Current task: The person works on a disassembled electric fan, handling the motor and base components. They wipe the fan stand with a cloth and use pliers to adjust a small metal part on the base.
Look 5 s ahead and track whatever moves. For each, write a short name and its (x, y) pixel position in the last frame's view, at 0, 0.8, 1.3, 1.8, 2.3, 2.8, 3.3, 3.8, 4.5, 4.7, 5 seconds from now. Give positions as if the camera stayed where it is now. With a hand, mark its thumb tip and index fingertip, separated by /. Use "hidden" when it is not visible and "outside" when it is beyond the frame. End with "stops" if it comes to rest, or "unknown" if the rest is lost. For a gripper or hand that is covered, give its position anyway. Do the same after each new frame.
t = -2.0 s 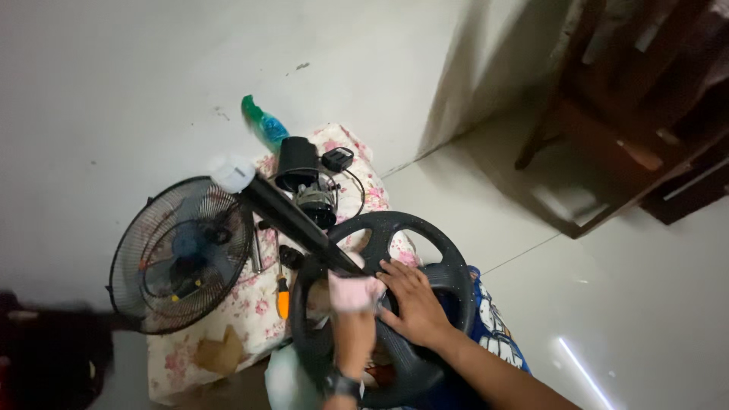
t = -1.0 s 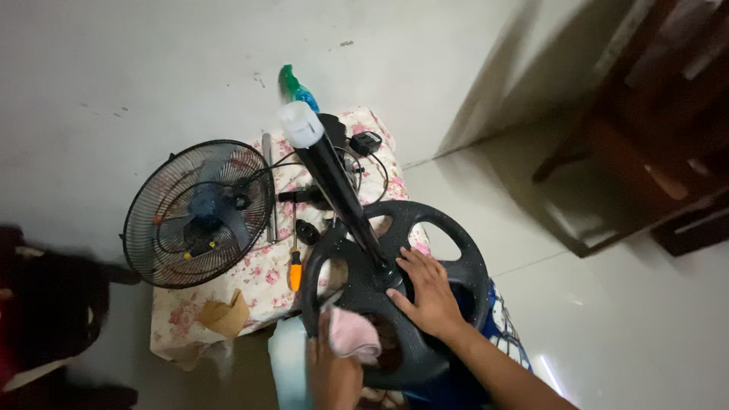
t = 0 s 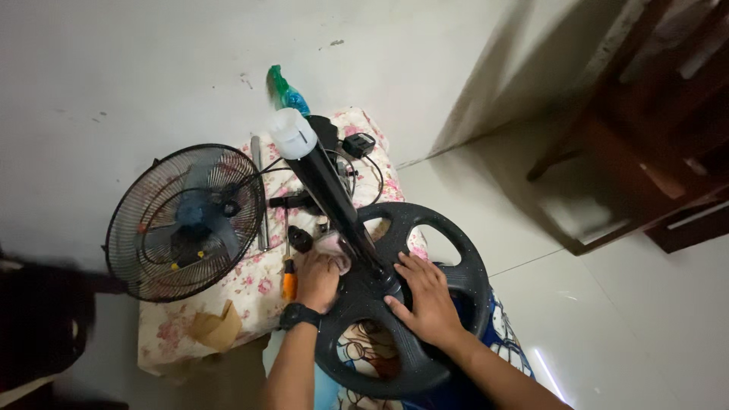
black fan stand with round base: (380, 278) (378, 272) (377, 271) (375, 263) (381, 275) (384, 275) (384, 274) (380, 269) (384, 273) stops
pink cloth: (331, 248) (357, 289) (358, 284) (362, 273) (324, 210) (329, 209) (364, 258) (341, 270) (305, 172) (325, 202) (344, 222)
left hand: (334, 259)/(334, 258) (352, 313)/(346, 276) (369, 302)/(360, 283) (383, 296)/(378, 285) (345, 202)/(337, 183) (368, 202)/(333, 170) (384, 239)/(378, 237) (341, 272)/(358, 293) (321, 158)/(312, 142) (337, 190)/(327, 169) (367, 206)/(331, 191)

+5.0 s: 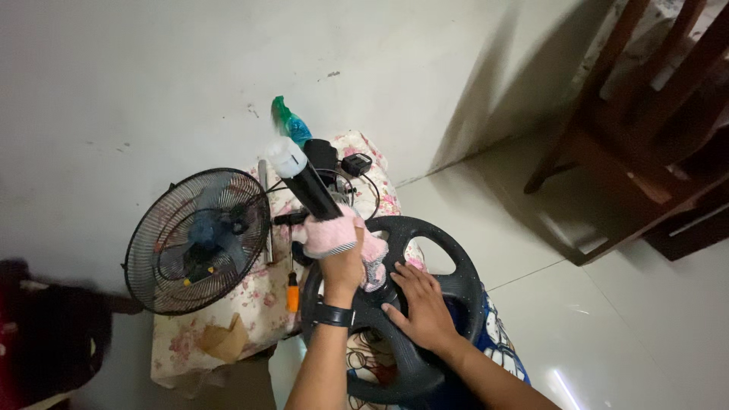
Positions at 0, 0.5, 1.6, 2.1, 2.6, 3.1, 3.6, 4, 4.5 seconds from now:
black fan stand with round base: (380, 290) (377, 281) (370, 280) (366, 277) (367, 280) stops
pink cloth: (338, 237) (367, 283) (421, 273) (404, 240) (390, 240) (426, 280) (428, 275) (465, 295) (439, 270)
left hand: (359, 221)/(325, 208) (387, 277)/(360, 260) (385, 271)/(367, 262) (383, 272)/(368, 269) (381, 272)/(368, 269) (381, 270)/(366, 268) (379, 275)/(368, 273) (378, 275)/(367, 279) (380, 273)/(366, 273)
right hand: (386, 308)/(395, 273) (394, 309)/(392, 271) (403, 292)/(403, 277) (392, 255)/(390, 242) (393, 255)/(389, 243) (439, 315)/(427, 298) (447, 294)/(443, 284) (484, 274)/(474, 263) (417, 304)/(412, 278)

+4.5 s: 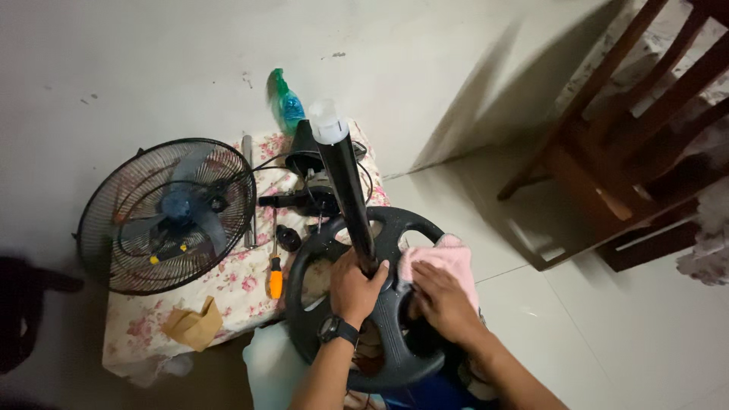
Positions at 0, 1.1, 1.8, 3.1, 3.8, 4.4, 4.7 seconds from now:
black fan stand with round base: (370, 270) (371, 268) (372, 268) (372, 270) (441, 289) (514, 290) (514, 290)
pink cloth: (441, 264) (444, 259) (419, 315) (452, 280) (532, 314) (597, 343) (586, 339)
left hand: (387, 262)/(371, 260) (387, 262)/(372, 262) (389, 267)/(374, 264) (390, 269)/(376, 262) (460, 292)/(450, 273) (538, 302)/(527, 291) (546, 299)/(538, 279)
right hand: (416, 296)/(413, 270) (445, 290)/(442, 273) (393, 374)/(385, 355) (402, 273)/(406, 256) (483, 295)/(490, 284) (558, 310)/(560, 306) (552, 307)/(555, 301)

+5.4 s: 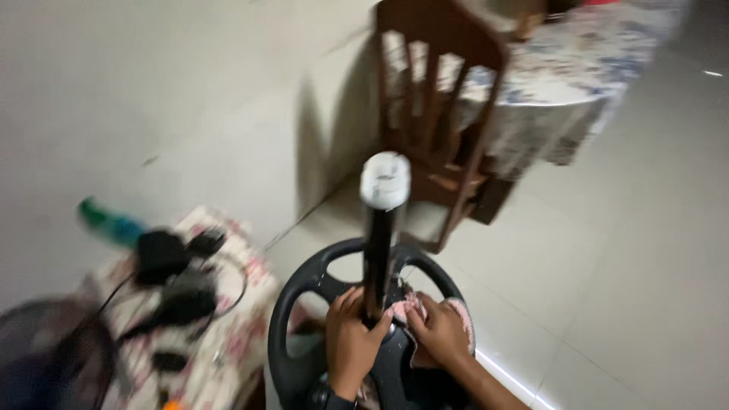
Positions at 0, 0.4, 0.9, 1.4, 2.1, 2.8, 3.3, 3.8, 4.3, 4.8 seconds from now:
black fan stand with round base: (375, 317) (303, 367) (276, 383) (301, 379) (298, 382) (276, 380) (261, 392) stops
pink cloth: (442, 321) (381, 336) (354, 365) (365, 371) (366, 371) (344, 374) (319, 363) (292, 362) outside outside
left hand: (391, 313)/(377, 301) (305, 370)/(290, 353) (266, 398)/(251, 390) outside/(223, 408) (210, 383)/(202, 380) outside outside outside outside outside
right hand: (407, 308)/(413, 296) (334, 342)/(342, 330) (312, 361)/(323, 348) (326, 362)/(343, 354) (323, 364)/(340, 344) (300, 363)/(312, 347) (284, 356)/(288, 343) (242, 344)/(241, 346) outside outside

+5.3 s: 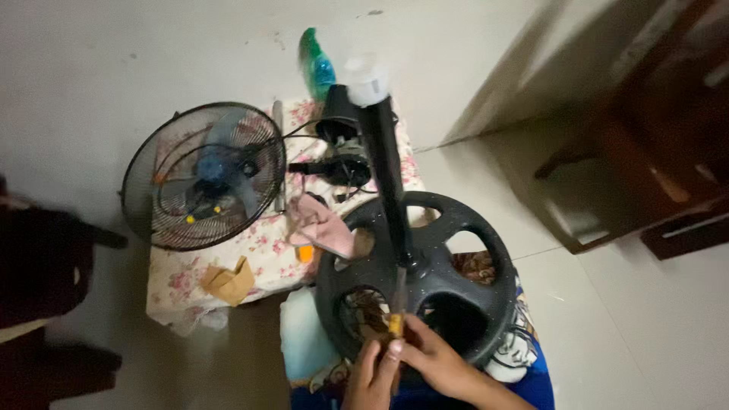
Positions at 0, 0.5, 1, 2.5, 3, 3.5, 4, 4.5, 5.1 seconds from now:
yellow-handled pliers: (396, 322) (462, 330) (449, 354) (423, 322) (460, 326) (441, 359) (445, 358) (445, 361) (450, 363)
small silver metal part: hidden (384, 332) (384, 310) hidden (398, 333) (370, 304) (377, 310) (381, 314) (383, 317)
left hand: (388, 347)/(388, 344) (382, 335)/(388, 312) (374, 312)/(378, 293) (408, 323)/(410, 333) (393, 339)/(411, 316) (363, 313)/(365, 285) (375, 316)/(373, 288) (378, 319)/(380, 294) (383, 316)/(391, 298)
right hand: (394, 341)/(388, 318) (448, 349)/(439, 329) (434, 386)/(438, 343) (443, 376)/(458, 337) (445, 369)/(439, 358) outside/(432, 399) outside/(426, 392) outside/(426, 396) (453, 408)/(434, 383)

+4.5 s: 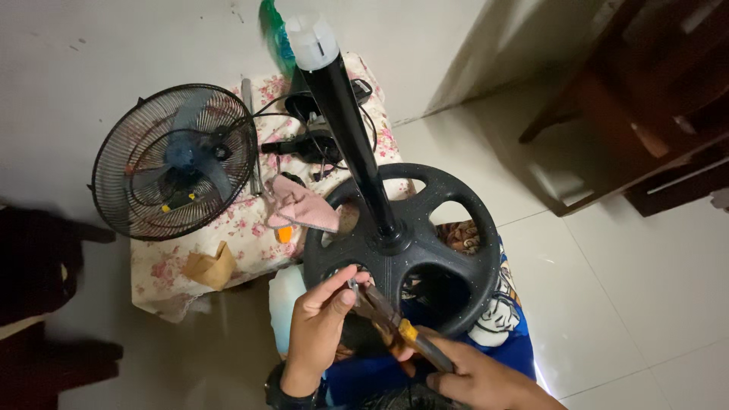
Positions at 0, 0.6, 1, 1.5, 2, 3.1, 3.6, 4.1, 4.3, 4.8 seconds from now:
yellow-handled pliers: (401, 326) (405, 328) (407, 326) (406, 333) (410, 338) (413, 329) (415, 326) (418, 316) (414, 314) (426, 310)
small silver metal part: (354, 287) (356, 290) (356, 291) (355, 305) (358, 310) (359, 304) (363, 300) (337, 275) (332, 275) (337, 273)
left hand: (350, 293)/(353, 268) (354, 289)/(364, 271) (354, 288)/(367, 272) (351, 298)/(366, 295) (357, 301)/(367, 300) (359, 295)/(371, 294) (357, 286)/(372, 287) (325, 264)/(349, 260) (327, 264)/(336, 269) (333, 260)/(348, 264)
right hand: (435, 388)/(400, 362) (428, 372)/(408, 350) (438, 369)/(419, 353) (441, 372)/(422, 356) (446, 375)/(426, 356) (446, 362)/(432, 351) (452, 364)/(431, 351) (460, 366)/(426, 347) (451, 364)/(421, 346) (457, 362)/(427, 341)

